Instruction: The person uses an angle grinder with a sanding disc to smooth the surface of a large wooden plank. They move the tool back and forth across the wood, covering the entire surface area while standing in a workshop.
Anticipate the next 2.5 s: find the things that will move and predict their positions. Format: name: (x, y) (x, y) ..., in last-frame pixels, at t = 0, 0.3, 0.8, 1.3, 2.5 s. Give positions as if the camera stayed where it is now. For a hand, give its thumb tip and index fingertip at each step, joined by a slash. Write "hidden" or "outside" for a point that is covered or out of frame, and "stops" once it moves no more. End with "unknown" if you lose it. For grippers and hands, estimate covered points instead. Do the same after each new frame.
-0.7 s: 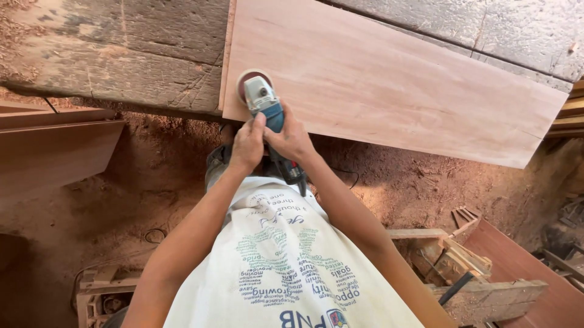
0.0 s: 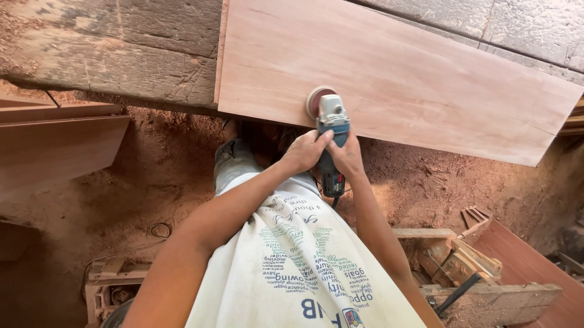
blue and silver angle grinder with sanding disc: (333, 137) (291, 128) (271, 103) (319, 114) (406, 120)
left hand: (329, 133)/(323, 140) (284, 127)/(289, 134) (257, 96)/(268, 104) (312, 106)/(314, 117) (255, 93)/(215, 45)
right hand: (325, 139)/(334, 123) (284, 134)/(297, 108) (258, 106)/(274, 76) (311, 115)/(327, 91) (404, 112)/(405, 104)

